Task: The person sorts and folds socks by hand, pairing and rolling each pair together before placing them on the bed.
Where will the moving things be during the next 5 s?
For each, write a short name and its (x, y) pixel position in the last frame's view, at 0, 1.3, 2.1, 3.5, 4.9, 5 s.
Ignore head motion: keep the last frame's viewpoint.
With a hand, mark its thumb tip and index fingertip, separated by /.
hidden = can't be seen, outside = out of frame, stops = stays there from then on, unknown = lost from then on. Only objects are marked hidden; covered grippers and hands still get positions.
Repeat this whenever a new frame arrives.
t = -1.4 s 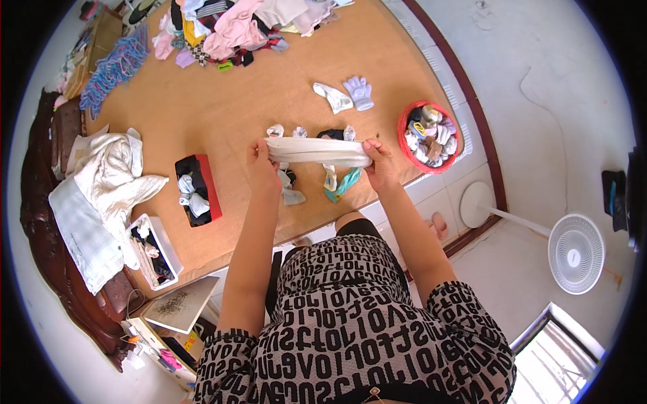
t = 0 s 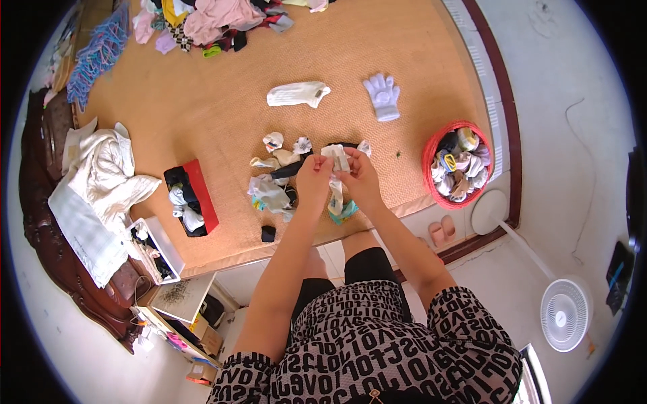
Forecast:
white sock: (336, 159) (316, 203) (325, 218) (261, 171) (267, 177) (269, 185)
white sock: (298, 94) (298, 94) (298, 94) (298, 94) (272, 170) (275, 178)
left hand: (335, 159)/(331, 160) (307, 194)/(298, 184) (312, 189)/(315, 190) (245, 168)/(250, 166) (246, 182)/(256, 175) (252, 191)/(258, 181)
right hand: (337, 171)/(343, 151) (320, 223)/(317, 196) (333, 224)/(316, 209) (334, 136)/(331, 142) (279, 219)/(268, 202) (282, 228)/(270, 210)

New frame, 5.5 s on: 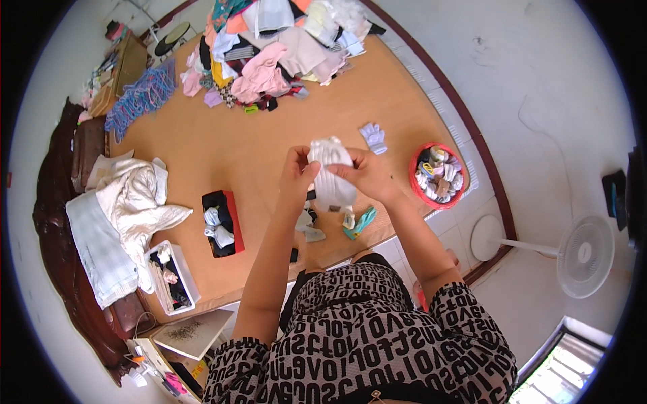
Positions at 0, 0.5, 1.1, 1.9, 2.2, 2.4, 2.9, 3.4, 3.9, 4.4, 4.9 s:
white sock: (333, 177) (364, 173) (378, 165) (387, 175) (390, 170) (384, 171) (357, 195) (352, 208) (359, 195) (357, 202) (361, 197)
white sock: (330, 170) (360, 166) (376, 158) (384, 169) (388, 164) (381, 166) (358, 199) (355, 211) (362, 198) (359, 204) (362, 199)
left hand: (319, 164)/(316, 154) (355, 206)/(352, 189) (365, 188)/(358, 177) (357, 183)/(365, 183) (346, 181)/(354, 176) (355, 189)/(352, 181) (374, 181)/(370, 170) (356, 178)/(365, 184) (364, 186)/(362, 185) stops
right hand: (332, 171)/(331, 164) (383, 150)/(382, 143) (405, 152)/(394, 145) (411, 152)/(400, 145) (431, 149)/(422, 140) (411, 155)/(408, 146) (369, 167)/(368, 159) (381, 188)/(368, 184) (369, 184)/(368, 172) (375, 197)/(363, 186) (372, 187)/(373, 179)

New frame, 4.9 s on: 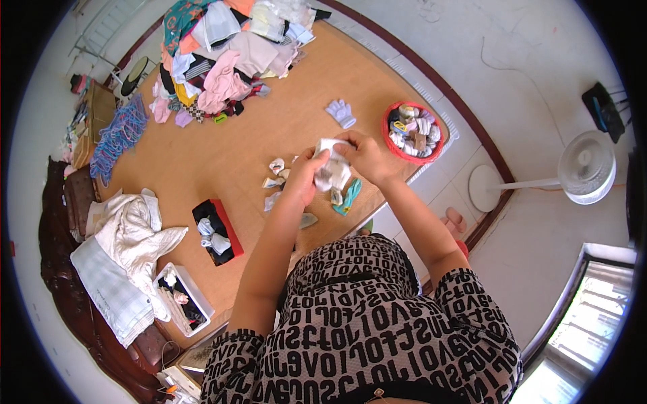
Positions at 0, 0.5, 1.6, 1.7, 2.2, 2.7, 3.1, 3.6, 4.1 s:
white sock: (331, 166) (321, 150) (329, 156) (326, 162) (322, 187) (323, 185) (329, 177) (309, 122) (309, 122)
white sock: (333, 168) (321, 148) (329, 154) (326, 160) (322, 185) (323, 183) (328, 175) (309, 122) (309, 122)
cream sock with blue print: (275, 170) (275, 170) (275, 170) (275, 170) (275, 170) (275, 170) (275, 170) (275, 170) (262, 186)
left hand: (325, 153)/(329, 151) (308, 153)/(314, 144) (322, 169)/(320, 151) (319, 169)/(318, 154) (315, 182)/(318, 178) (315, 186)/(322, 180) (318, 207)/(320, 205) (277, 176)/(277, 169) (262, 186)/(254, 187)
right hand: (335, 151)/(336, 145) (332, 164)/(334, 149) (334, 165)/(334, 160) (332, 170)/(333, 162) (328, 183)/(321, 176) (332, 173)/(321, 172) (337, 169)/(334, 168) (319, 135)/(320, 135) (302, 183)/(303, 182)

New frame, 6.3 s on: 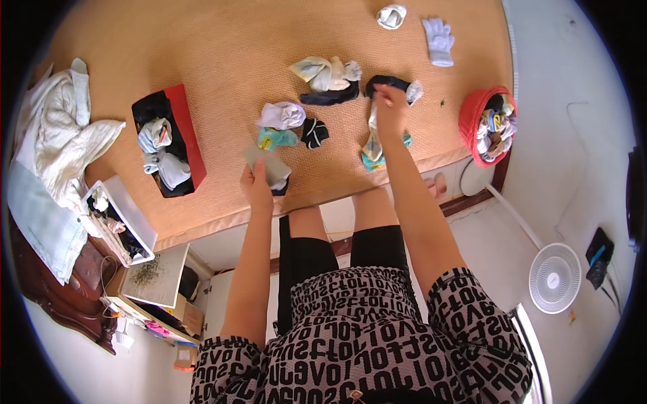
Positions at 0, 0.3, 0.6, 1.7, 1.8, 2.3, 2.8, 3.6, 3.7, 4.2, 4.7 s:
cream sock with blue print: (373, 136) (373, 136) (402, 134) (315, 218) (316, 221) (317, 219) (332, 212) (347, 207) (351, 206) (362, 211) (371, 209)
pale grey-blue sock: (268, 167) (285, 164) (279, 168) (247, 156) stops
left hand: (259, 160)/(265, 158) (275, 160)/(281, 159) (263, 165)/(269, 157) (300, 196)/(305, 185) (310, 201)/(311, 187) (283, 190)/(286, 194) (333, 211)/(320, 197) (331, 199)/(333, 194) (334, 199)/(337, 192) (340, 198)/(340, 191) (345, 197)/(348, 189)
right hand: (372, 91)/(373, 85) (376, 144)/(385, 143) (397, 142)/(396, 141) (333, 201)/(326, 199) (334, 201)/(326, 200) (348, 202)/(338, 199) (343, 194)/(338, 191) (344, 202)/(347, 186) (349, 199)/(354, 189) (359, 206)/(362, 207) (379, 172)/(362, 170)

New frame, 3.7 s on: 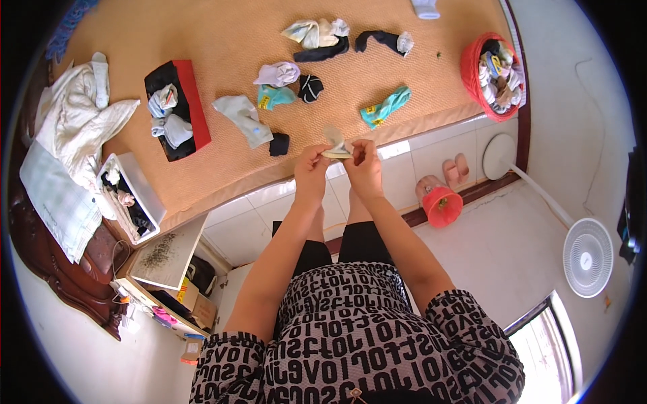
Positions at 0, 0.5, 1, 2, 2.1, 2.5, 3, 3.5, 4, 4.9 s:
cream sock with blue print: (337, 147) (344, 145) (356, 145) (435, 128) (457, 125) (534, 192) (472, 169) (423, 183) (406, 159) (491, 154)
cream sock with blue print: (303, 33) (303, 33) (303, 33) (365, 61) (372, 64) (337, 62) (392, 127) (373, 152) (353, 152) (379, 71)
left hand: (328, 156)/(330, 149) (331, 151)/(332, 144) (338, 151)/(342, 143) (371, 76)/(364, 73) (374, 83)/(367, 85) (342, 66)/(336, 52) (380, 123)/(380, 115) (366, 115)/(390, 121) (331, 102)/(341, 97) (370, 56)/(368, 58)
right hand: (345, 158)/(351, 146) (353, 160)/(354, 156) (373, 123)/(355, 123) (405, 109)/(401, 97) (414, 104)/(416, 99) (491, 132)/(482, 136) (422, 134)/(425, 131) (388, 150)/(400, 140) (364, 144)/(377, 133) (459, 113)/(432, 73)

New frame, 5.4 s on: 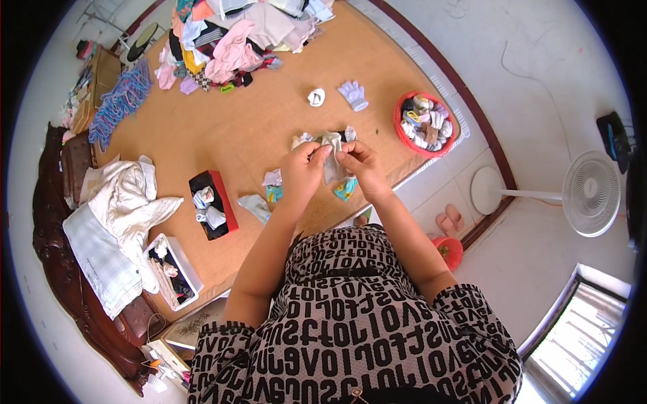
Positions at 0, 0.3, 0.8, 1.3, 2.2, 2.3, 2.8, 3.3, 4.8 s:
cream sock with blue print: (337, 160) (344, 153) (343, 153) (341, 153) (345, 152) (350, 151) (346, 157) (349, 170) (348, 138)
cream sock with blue print: (326, 158) (336, 151) (330, 153) (332, 147) (339, 154) (343, 153) (340, 158) (336, 171) (342, 139)
left hand: (327, 147)/(324, 150) (329, 144)/(321, 148) (332, 131)/(331, 131) (331, 129)/(323, 133) (341, 141)/(333, 131) (349, 155)/(342, 143) (342, 142)/(344, 140) (327, 136)/(341, 142) (329, 134)/(328, 137)
right hand: (340, 154)/(341, 152) (353, 139)/(355, 142) (341, 136)/(344, 131) (338, 148)/(343, 126) (350, 131)/(348, 132) (357, 127)/(356, 126) (351, 131)/(349, 125) (353, 143)/(343, 139) (359, 128)/(351, 128)

